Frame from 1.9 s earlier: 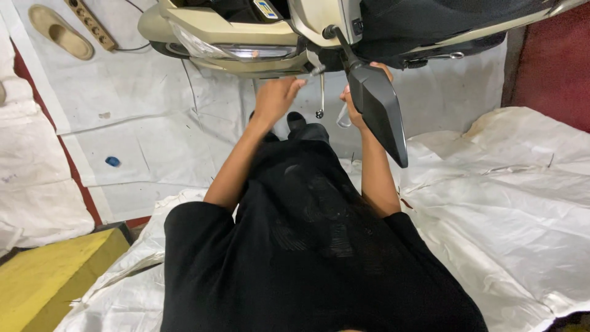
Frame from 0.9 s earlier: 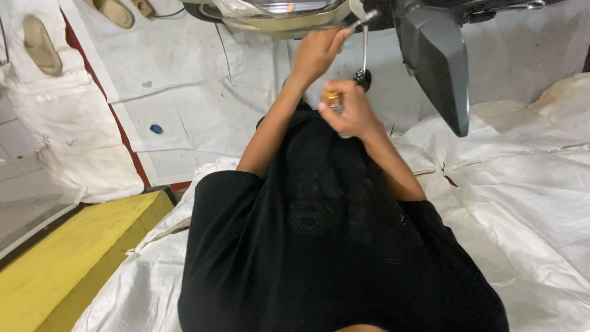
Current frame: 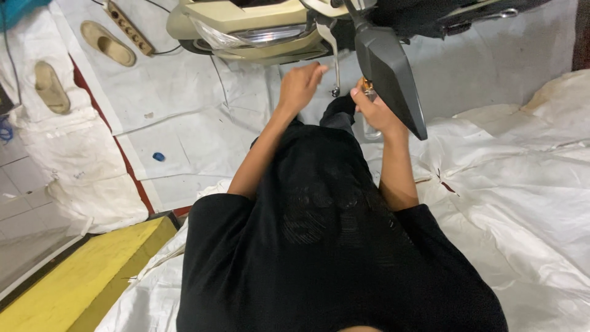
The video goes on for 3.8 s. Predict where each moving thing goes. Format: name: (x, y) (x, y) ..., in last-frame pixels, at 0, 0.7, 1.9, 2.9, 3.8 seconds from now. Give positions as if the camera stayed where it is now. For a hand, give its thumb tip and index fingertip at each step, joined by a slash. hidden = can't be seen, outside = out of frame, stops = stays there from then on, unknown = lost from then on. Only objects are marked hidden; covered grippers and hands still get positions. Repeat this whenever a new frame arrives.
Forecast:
small grey cleaning brush: (326, 66) (323, 75) (320, 84) (324, 69) (330, 82)
clear spray bottle with gold nozzle: (371, 111) (358, 109) (367, 91) (365, 84) (367, 85)
left hand: (325, 68)/(316, 83) (314, 80)/(309, 95) (314, 89)/(309, 98) (318, 74)/(312, 87) (322, 84)/(310, 91)
right hand: (349, 90)/(354, 102) (346, 106)/(353, 88) (374, 52)/(397, 38) (377, 50)/(393, 39) (376, 53)/(370, 57)

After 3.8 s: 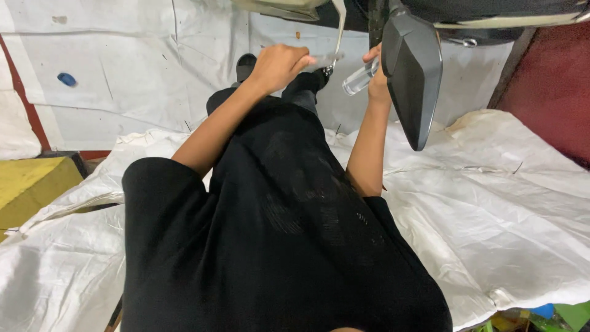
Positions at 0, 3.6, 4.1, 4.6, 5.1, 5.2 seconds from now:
small grey cleaning brush: (323, 58) outside outside (344, 2) (339, 15) outside
left hand: (315, 57)/(297, 60) outside/(308, 8) outside/(308, 13) (333, 8)/(324, 20) (332, 20)/(317, 40) (330, 7)/(317, 30)

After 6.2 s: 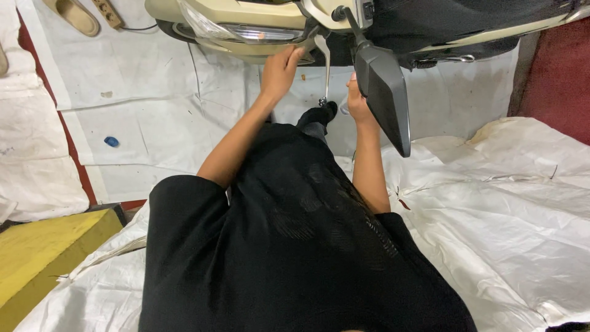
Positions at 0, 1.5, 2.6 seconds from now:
small grey cleaning brush: (307, 40) (316, 60) (320, 80)
left hand: (301, 52)/(295, 68) (310, 68)/(304, 80) (315, 84)/(304, 100)

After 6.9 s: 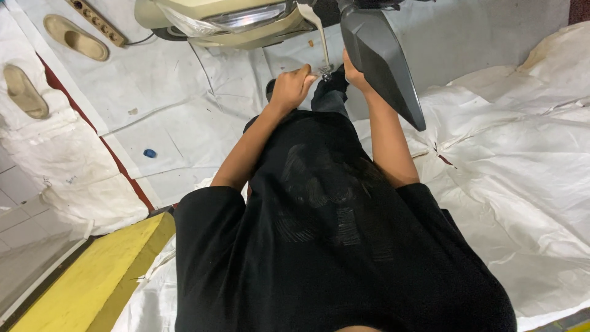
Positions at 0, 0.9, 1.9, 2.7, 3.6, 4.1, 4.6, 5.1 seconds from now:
small grey cleaning brush: (318, 73) (320, 73) (318, 73) (318, 49) (319, 35) (323, 43) (323, 42) (326, 49)
left hand: (317, 75)/(307, 74) (317, 74)/(310, 69) (316, 74)/(305, 71) (315, 56)/(306, 50) (318, 49)/(310, 47) (321, 56)/(312, 56) (322, 53)/(310, 52) (323, 63)/(311, 55)
right hand: (346, 46)/(353, 33) (350, 42)/(351, 36) (351, 44)/(353, 35) (352, 41)/(355, 35) (359, 49)/(360, 41) (363, 44)/(364, 37) (365, 40)/(366, 31) (363, 42)/(366, 37)

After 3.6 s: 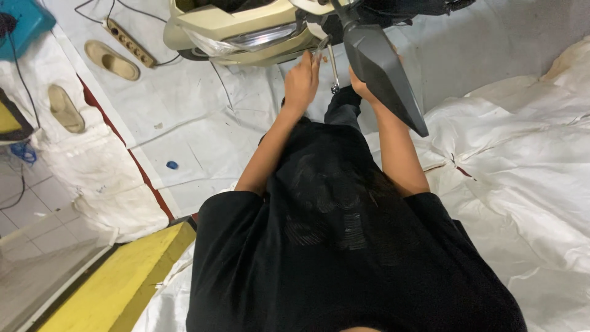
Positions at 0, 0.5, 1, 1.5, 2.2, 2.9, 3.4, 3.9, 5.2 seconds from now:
small grey cleaning brush: (320, 48) (324, 55) (324, 54) (328, 60) (306, 62) hidden hidden hidden hidden
clear spray bottle with gold nozzle: hidden hidden hidden hidden (335, 139) (298, 111) (298, 99) (291, 79) outside
left hand: (319, 61)/(312, 59) (322, 67)/(314, 67) (323, 64)/(312, 64) (325, 74)/(314, 67) (311, 69)/(304, 65) (301, 99)/(307, 79) (276, 114)/(288, 98) (278, 105)/(280, 98) (224, 151)/(228, 139)
right hand: (356, 58)/(357, 51) (359, 53)/(360, 46) (360, 49)/(361, 41) (360, 52)/(363, 47) (316, 136)/(313, 119) (285, 112)/(312, 72) (293, 83)/(322, 59) (331, 79)/(333, 71) (362, 85)/(363, 80)

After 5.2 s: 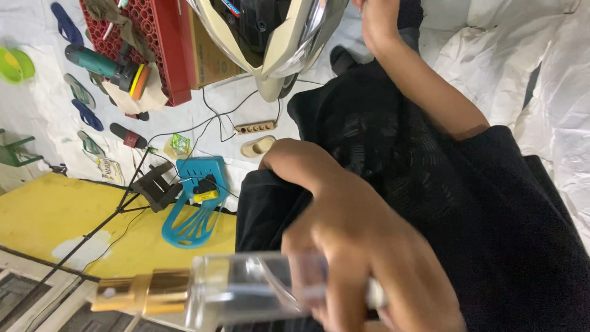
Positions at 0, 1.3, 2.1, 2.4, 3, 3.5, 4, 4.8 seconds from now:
small grey cleaning brush: hidden (342, 6) (320, 22) (335, 13) (335, 16) (334, 11) (347, 6) outside
clear spray bottle with gold nozzle: (240, 290) hidden outside outside outside outside outside outside
right hand: outside (340, 29)/(333, 20) (323, 38)/(316, 36) (325, 33)/(319, 27) (331, 38)/(325, 36) (335, 37)/(328, 30) (334, 34)/(327, 30) (342, 25)/(336, 18)

